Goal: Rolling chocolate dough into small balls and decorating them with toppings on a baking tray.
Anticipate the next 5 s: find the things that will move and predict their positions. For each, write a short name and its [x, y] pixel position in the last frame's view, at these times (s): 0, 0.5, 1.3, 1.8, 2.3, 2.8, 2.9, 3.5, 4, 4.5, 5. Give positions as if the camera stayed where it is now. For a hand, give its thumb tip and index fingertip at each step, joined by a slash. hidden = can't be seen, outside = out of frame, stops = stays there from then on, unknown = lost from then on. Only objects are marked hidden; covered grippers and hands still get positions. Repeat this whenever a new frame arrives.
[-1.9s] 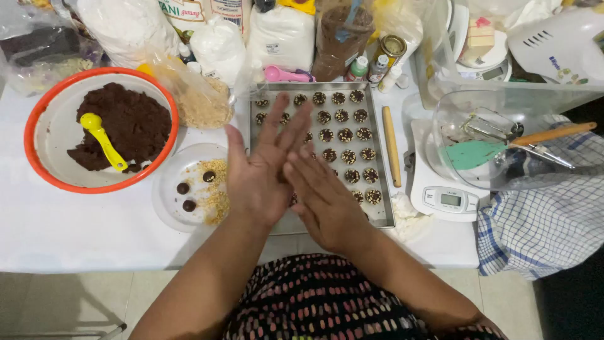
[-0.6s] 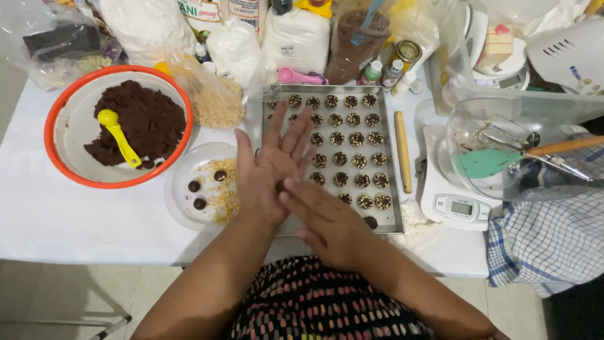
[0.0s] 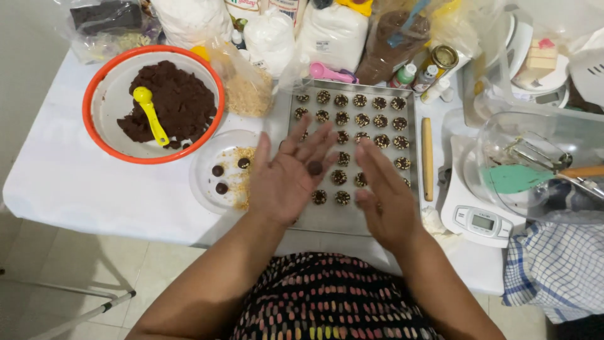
chocolate dough ball: [314, 167] [227, 179] stops
chocolate dough ball: [390, 226] [386, 227] [346, 203] hidden hidden hidden hidden hidden hidden [299, 176] [254, 181]
left hand: [260, 136]/[307, 115] [158, 144]/[203, 112] [285, 139]/[323, 129] [285, 122]/[341, 106] [305, 131]/[358, 117] [260, 122]/[313, 92] [293, 132]/[345, 115] [296, 139]/[346, 119] [257, 130]/[307, 101] [255, 144]/[311, 123] [248, 175]/[246, 144]
right hand: [360, 197]/[359, 150] [393, 223]/[402, 219] [347, 213]/[350, 197] [328, 207]/[325, 166] [310, 225]/[304, 183] [313, 232]/[304, 192] [301, 234]/[291, 197] [303, 229]/[298, 188] [301, 244]/[291, 202] [303, 208]/[300, 164] [406, 225]/[402, 196]

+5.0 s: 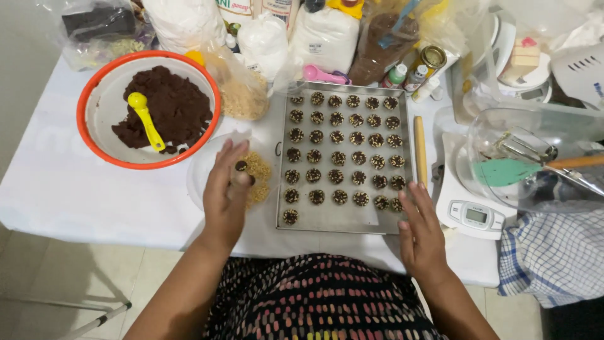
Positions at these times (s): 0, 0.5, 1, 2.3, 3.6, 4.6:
left hand: [248, 175]/[245, 146] [293, 233]/[284, 216] [294, 230]/[287, 216] [303, 236]/[292, 193] [295, 259]/[307, 227] unknown
right hand: [404, 221]/[399, 192] [397, 242]/[403, 231] [401, 246]/[403, 239] [399, 268]/[404, 229] [401, 263]/[417, 228] [434, 262]/[432, 237]

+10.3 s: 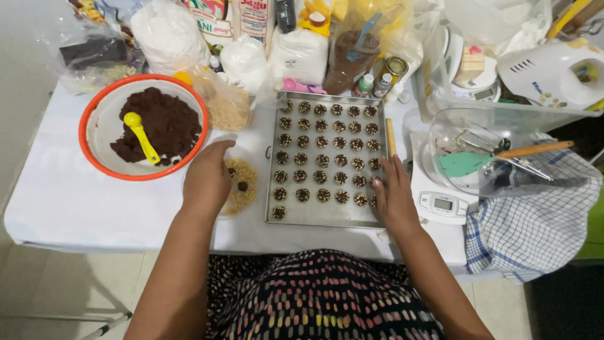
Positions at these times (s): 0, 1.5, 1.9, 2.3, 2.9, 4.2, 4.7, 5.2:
clear plastic bowl of chopped nuts: [223, 181] [301, 195] [339, 195] [346, 201] [347, 204] [342, 199] [342, 202] [346, 205]
chocolate dough ball: hidden [287, 198] [330, 197] [337, 202] [337, 204] [331, 200] [332, 203] [336, 205]
chocolate dough ball: [243, 186] [317, 204] [358, 206] [362, 210] [367, 215] [362, 210] [360, 214] [363, 215]
chocolate dough ball with nut specks: [231, 172] [306, 183] [348, 187] [352, 190] [358, 196] [345, 189] [356, 196] [358, 194]
left hand: [220, 161]/[233, 143] [264, 224]/[258, 192] [304, 222]/[298, 189] [317, 226]/[306, 193] [317, 225]/[307, 194] [312, 222]/[301, 189] [313, 225]/[302, 192] [317, 226]/[307, 191]
right hand: [375, 180]/[381, 159] [366, 201]/[343, 189] [374, 198]/[355, 181] [347, 200]/[339, 191] [356, 205]/[349, 195] [360, 183]/[354, 177] [350, 204]/[345, 191] [355, 202]/[351, 191]

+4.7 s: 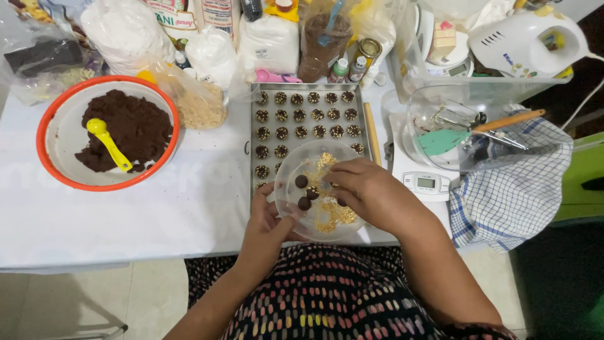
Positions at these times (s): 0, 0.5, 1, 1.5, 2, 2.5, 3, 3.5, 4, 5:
clear plastic bowl of chopped nuts: [323, 191] [327, 193] [324, 192] [322, 191] [316, 185] [314, 183] [312, 182] [311, 181] stops
chocolate dough ball: [312, 193] [316, 194] [315, 194] [312, 193] [305, 189] [303, 187] [302, 186] [302, 186] [299, 185] [297, 185]
chocolate dough ball: [342, 201] [345, 202] [344, 202] [343, 200] [335, 193] [334, 194] [326, 191] [327, 189] [324, 190] [333, 164]
chocolate dough ball with nut specks: [335, 183] [337, 181] [333, 178] [330, 170] [325, 164] [325, 161] [323, 159] [323, 159] [320, 156] [316, 157]
left hand: [295, 217]/[281, 185] [298, 217]/[286, 183] [300, 216]/[284, 185] [297, 217]/[281, 185] [288, 216]/[272, 185] [289, 213]/[271, 184] stops
right hand: [329, 192]/[324, 179] [335, 190]/[330, 179] [332, 183]/[321, 169] [331, 179]/[320, 163] [348, 199]/[326, 175] [340, 189]/[334, 191] [336, 186]/[322, 176] [338, 188]/[320, 177] [334, 192]/[319, 184] [337, 190]/[336, 185]

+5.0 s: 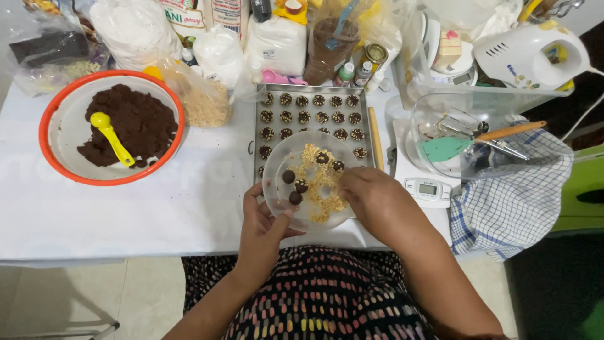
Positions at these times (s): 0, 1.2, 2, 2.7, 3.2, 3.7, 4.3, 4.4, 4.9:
chocolate dough ball: [301, 186] [305, 187] [309, 187] [307, 188] [308, 191] [318, 199] [317, 184] [316, 184] hidden
chocolate dough ball: [338, 166] [329, 188] [331, 194] hidden hidden hidden hidden hidden hidden
right hand: [342, 193]/[341, 188] [338, 191]/[325, 177] [328, 202]/[323, 188] [327, 199]/[324, 191] [315, 191]/[309, 185] [323, 201]/[312, 197] [327, 198]/[326, 177] [326, 213]/[326, 184] [321, 192]/[312, 191]

